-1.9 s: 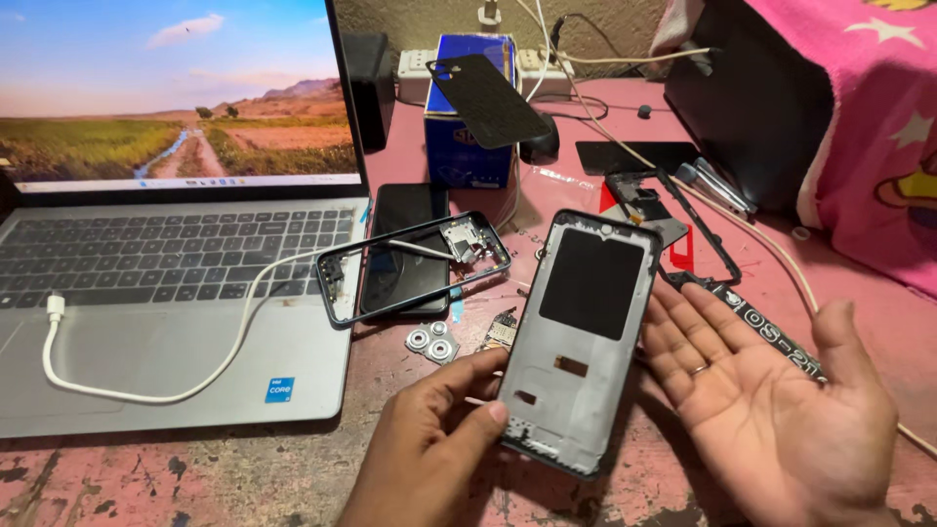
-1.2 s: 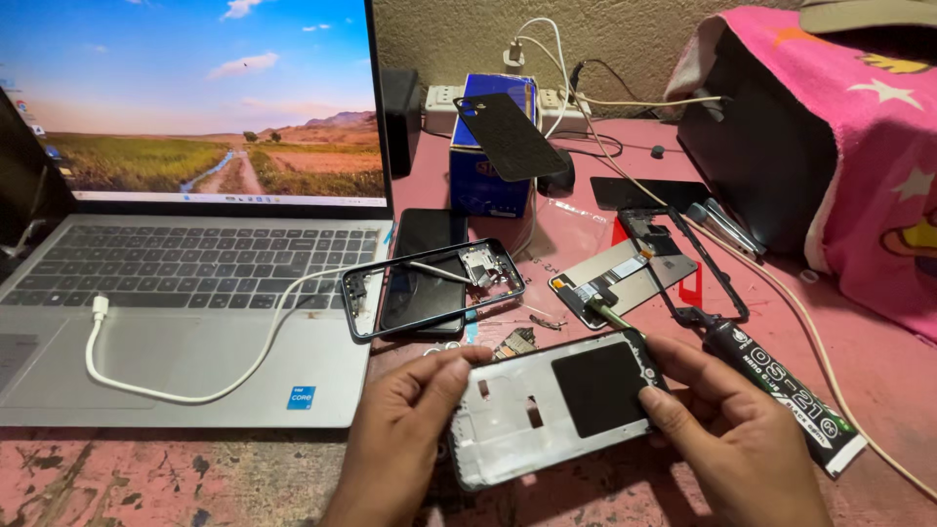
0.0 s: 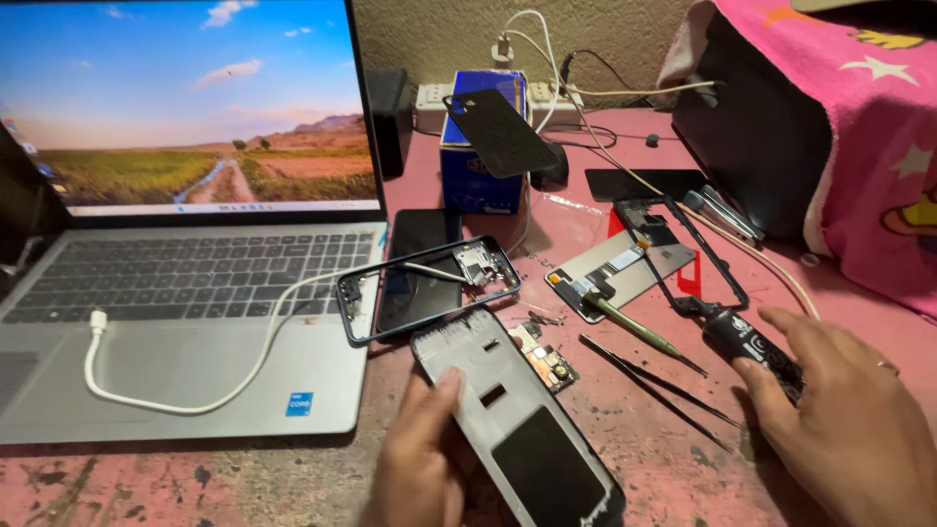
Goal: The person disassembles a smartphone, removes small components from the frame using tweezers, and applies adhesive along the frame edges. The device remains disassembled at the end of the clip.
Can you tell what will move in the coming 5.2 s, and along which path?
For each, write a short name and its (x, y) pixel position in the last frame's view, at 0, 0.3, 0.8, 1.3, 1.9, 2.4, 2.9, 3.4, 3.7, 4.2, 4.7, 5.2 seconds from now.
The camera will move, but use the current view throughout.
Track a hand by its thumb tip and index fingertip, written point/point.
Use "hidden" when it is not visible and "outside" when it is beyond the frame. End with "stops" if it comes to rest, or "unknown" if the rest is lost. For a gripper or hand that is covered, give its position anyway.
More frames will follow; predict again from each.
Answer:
grey phone midframe with black pad: (512, 425) (547, 413) (577, 439) (570, 471) (570, 471) (570, 471) (570, 471) (604, 460) (607, 452) (534, 429) (528, 448) (501, 447)
adhesive tube: (757, 353) (747, 336) (668, 423) (641, 442) (630, 427) (667, 412) (760, 316) (758, 324) (692, 341) (659, 347) (663, 350) (585, 415)
small black adhesive tube cap: (688, 306) (691, 289) (617, 306) hidden hidden hidden hidden (575, 349) stops
left hand: (448, 372)/(469, 342) (520, 404)/(464, 330) (537, 413)/(501, 342) (529, 385)/(501, 435) (516, 366)/(465, 413) (547, 374)/(528, 381) (612, 402)/(612, 378) (535, 439)/(437, 403) (555, 449)/(473, 390) (449, 391)/(440, 373) (399, 392)/(460, 333) (356, 375)/(465, 343)
right hand: (742, 358)/(770, 299) (749, 360)/(760, 302) (677, 411)/(645, 376) (666, 466)/(652, 404) (655, 459)/(673, 399) (688, 412)/(702, 380) (779, 342)/(770, 321) (828, 325)/(747, 327) (740, 362)/(691, 344) (723, 362)/(684, 351) (722, 364)/(679, 355) (586, 437)/(603, 396)

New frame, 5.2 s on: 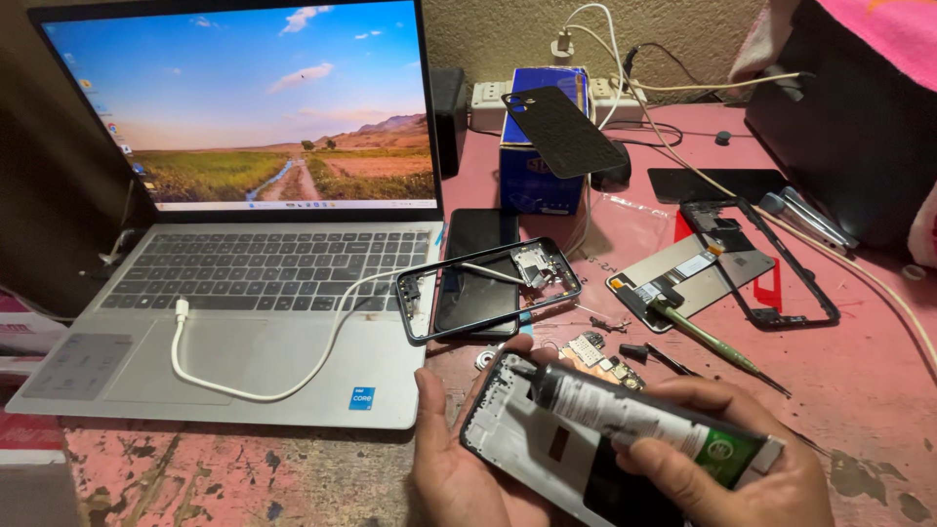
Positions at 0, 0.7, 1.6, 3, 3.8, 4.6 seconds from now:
grey phone midframe with black pad: (559, 451) (548, 428) (552, 427) (560, 423) stops
adhesive tube: (647, 422) (623, 473) (627, 473) (624, 479) (622, 482) (627, 473)
right hand: (646, 443)/(664, 401) (612, 484)/(629, 441) (608, 488)/(627, 450) (609, 494)/(628, 450) (607, 497)/(627, 455) (607, 488)/(627, 449)

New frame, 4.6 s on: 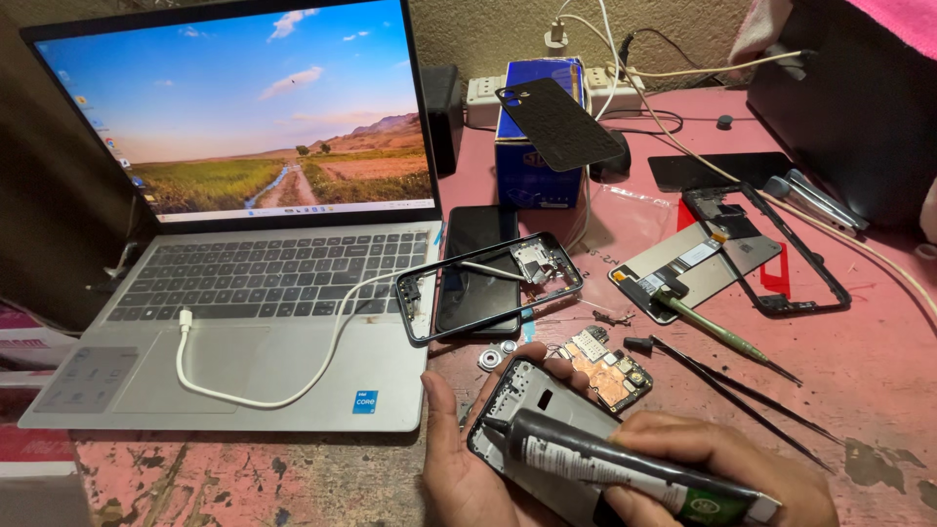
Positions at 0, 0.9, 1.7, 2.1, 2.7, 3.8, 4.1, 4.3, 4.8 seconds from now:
grey phone midframe with black pad: (564, 414) (559, 469) (562, 462) (566, 459) (566, 453) stops
adhesive tube: (634, 468) (640, 453) (644, 441) (645, 433) (647, 424) (654, 424) stops
right hand: (613, 484)/(633, 444) (631, 469)/(645, 430) (631, 463)/(649, 422) (633, 455)/(651, 413) (634, 444)/(654, 409) (640, 442)/(652, 403) (640, 441)/(655, 404) (639, 442)/(655, 405) (635, 449)/(649, 407)

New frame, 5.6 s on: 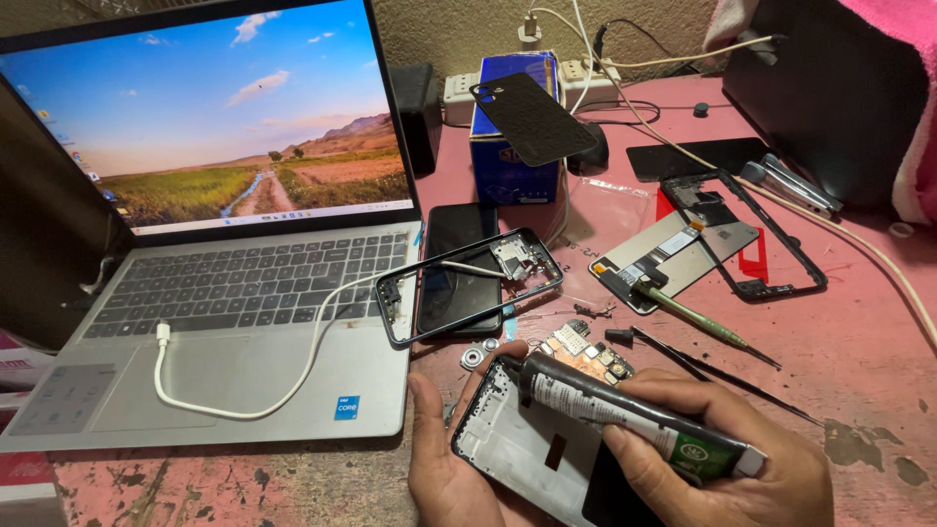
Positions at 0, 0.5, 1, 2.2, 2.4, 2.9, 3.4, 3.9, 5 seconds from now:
grey phone midframe with black pad: (552, 448) (561, 452) (565, 434) (477, 395) (479, 400) (480, 396) stops
adhesive tube: (637, 419) (712, 363) (678, 390) (719, 416) (693, 481) (614, 516) (606, 519) (622, 511) (639, 510)
left hand: (401, 367)/(516, 340) (419, 384)/(482, 368) (451, 383)/(520, 343) (424, 378)/(494, 342) (435, 379)/(501, 353) (436, 365)/(511, 352) (435, 365)/(513, 350) (433, 369)/(505, 353) (438, 376)/(500, 357)
right hand: (622, 432)/(634, 391) (711, 372)/(704, 334) (681, 400)/(683, 370) (701, 431)/(717, 378) (699, 499)/(692, 439) outside/(662, 497) outside/(663, 512) (725, 521)/(671, 494) (723, 504)/(681, 477)

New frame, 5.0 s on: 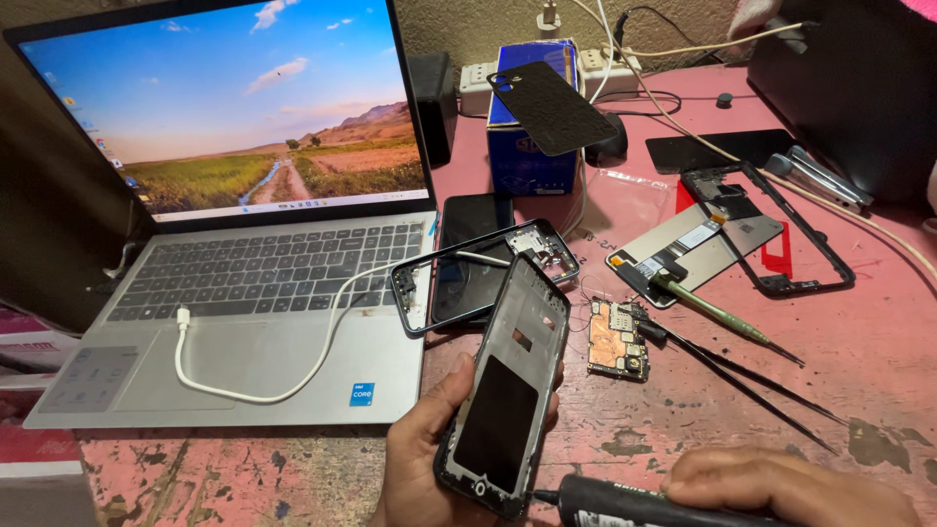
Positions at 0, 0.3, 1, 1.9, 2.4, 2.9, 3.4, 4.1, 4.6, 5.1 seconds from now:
adhesive tube: (659, 509) (662, 511) (663, 514) (703, 483) (707, 492) (703, 498) (704, 510) (705, 500) (703, 480) (705, 477)
left hand: (457, 369)/(520, 351) (462, 369)/(524, 356) (462, 366)/(527, 354) (463, 372)/(527, 361) (467, 375)/(530, 363) (466, 373)/(533, 364) stops
right hand: (747, 506)/(703, 477) (745, 505)/(703, 477) (744, 504)/(710, 484) (712, 507)/(718, 462) (712, 498)/(704, 450) (766, 508)/(703, 467) (757, 494)/(712, 470) (720, 508)/(686, 469) (703, 496)/(713, 453) (704, 487)/(710, 446)

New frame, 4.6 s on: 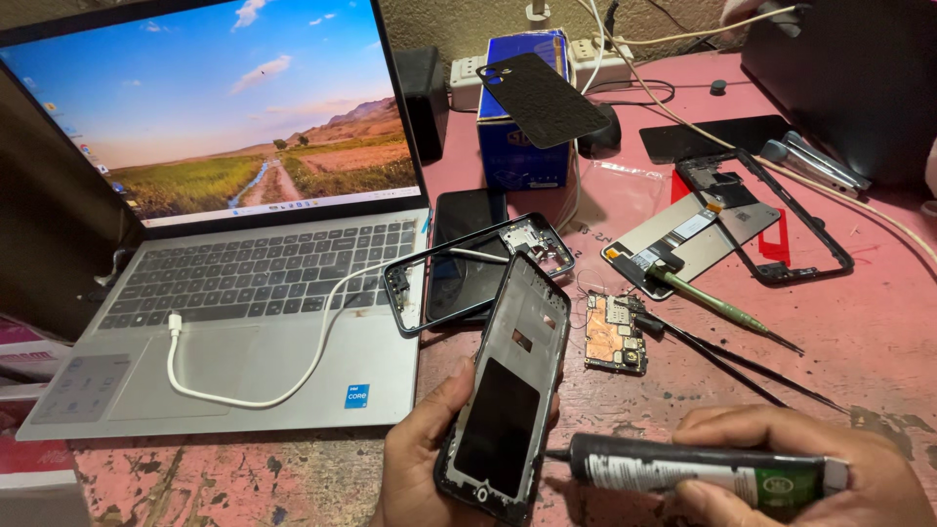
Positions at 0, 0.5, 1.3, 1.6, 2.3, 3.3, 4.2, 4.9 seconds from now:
adhesive tube: (700, 471) (702, 468) (700, 470) (699, 462) (702, 447) (702, 432) (702, 432) (705, 418)
right hand: (699, 488)/(709, 444) (701, 478)/(706, 437) (695, 481)/(701, 437) (688, 469)/(696, 427) (694, 460)/(703, 426) (700, 458)/(715, 422) (701, 453)/(711, 413) (699, 437)/(706, 400)

